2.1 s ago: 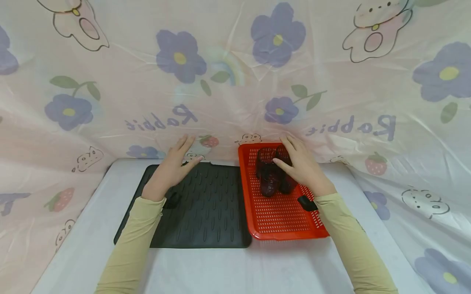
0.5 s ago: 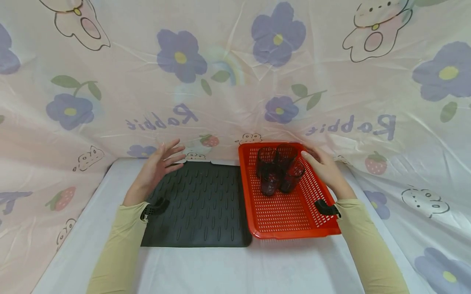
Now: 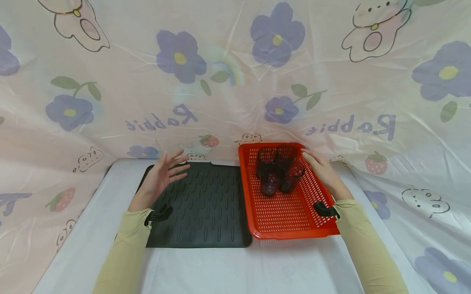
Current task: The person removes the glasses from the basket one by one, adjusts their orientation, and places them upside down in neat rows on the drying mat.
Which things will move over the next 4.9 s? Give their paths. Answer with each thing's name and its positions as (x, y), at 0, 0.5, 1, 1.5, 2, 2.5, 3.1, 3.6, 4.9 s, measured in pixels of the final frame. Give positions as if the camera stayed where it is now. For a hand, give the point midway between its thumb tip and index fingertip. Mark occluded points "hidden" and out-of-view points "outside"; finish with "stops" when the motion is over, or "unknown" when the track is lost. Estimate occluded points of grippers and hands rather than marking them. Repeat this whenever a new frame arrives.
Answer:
dark translucent drinking glass: (292, 176) (292, 176) (292, 176) (292, 176) (293, 177) (299, 186) (303, 178) (296, 162) (243, 159)
left hand: (176, 151) (173, 156) (172, 158) (174, 160) (178, 162) (179, 163) (181, 161) (187, 159) (220, 166)
right hand: (306, 152) (303, 156) (301, 158) (295, 169) (297, 170) (303, 179) (309, 170) (302, 155) (250, 153)

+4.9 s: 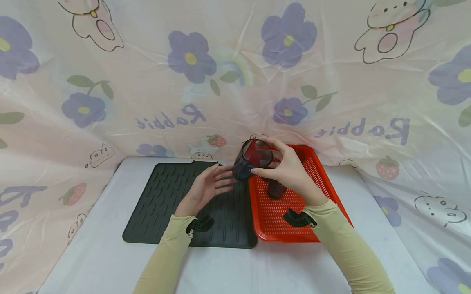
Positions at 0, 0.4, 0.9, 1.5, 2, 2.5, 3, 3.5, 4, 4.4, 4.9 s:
dark translucent drinking glass: (252, 159) (245, 164) (244, 168) (237, 172) (233, 176) (220, 175) (203, 175) (186, 178) (167, 182) (156, 185) (148, 186)
left hand: (227, 166) (233, 170) (232, 170) (220, 169) (218, 172) (203, 169) (185, 170) (169, 173) (151, 177) (140, 180) (135, 179)
right hand: (257, 154) (250, 159) (249, 164) (252, 172) (253, 177) (262, 174) (278, 166) (294, 160) (299, 163) stops

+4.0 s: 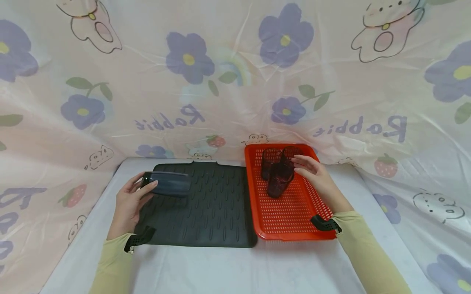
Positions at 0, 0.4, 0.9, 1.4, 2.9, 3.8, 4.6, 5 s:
dark translucent drinking glass: (166, 183) (156, 186) (148, 187) (144, 187) (152, 187) stops
left hand: (150, 178) (140, 180) (134, 180) (135, 179) (147, 178) stops
right hand: (298, 162) (297, 163) (295, 164) (293, 164) (285, 173) (283, 176) (284, 179) (285, 179)

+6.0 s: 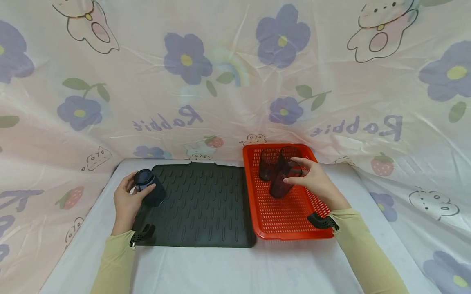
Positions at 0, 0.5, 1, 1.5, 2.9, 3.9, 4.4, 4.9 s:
dark translucent drinking glass: (285, 178) (279, 167) (270, 162) (263, 163) (246, 165) (239, 165) (235, 168) (230, 171)
left hand: (144, 179) (144, 178) (141, 174) (139, 172) (140, 177) (196, 170) (210, 171) (222, 176)
right hand: (290, 168) (288, 158) (282, 153) (278, 154) (265, 157) (261, 159) (256, 161) (252, 164)

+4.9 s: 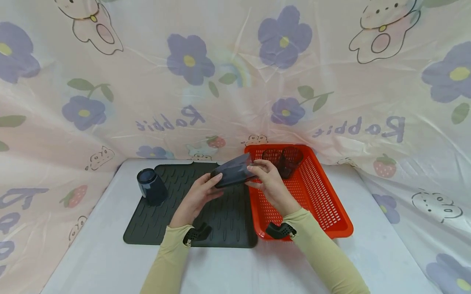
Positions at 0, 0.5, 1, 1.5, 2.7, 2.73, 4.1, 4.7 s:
dark translucent drinking glass: (232, 171) (230, 172) (228, 173) (223, 175) (186, 177) (186, 177) (174, 182) (175, 184)
left hand: (223, 176) (219, 173) (214, 167) (209, 167) (176, 169) (176, 169) (169, 173) (172, 176)
right hand: (254, 164) (250, 167) (246, 170) (252, 170) (297, 169) (297, 169) (316, 161) (317, 155)

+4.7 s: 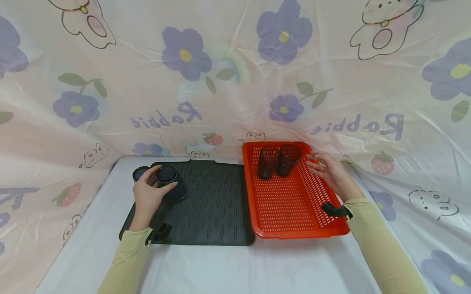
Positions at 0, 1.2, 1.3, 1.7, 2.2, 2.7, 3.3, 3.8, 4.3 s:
right hand: (316, 153) (309, 144) (309, 144) (303, 143) (301, 143) (299, 145) (298, 146) (294, 155) (294, 160)

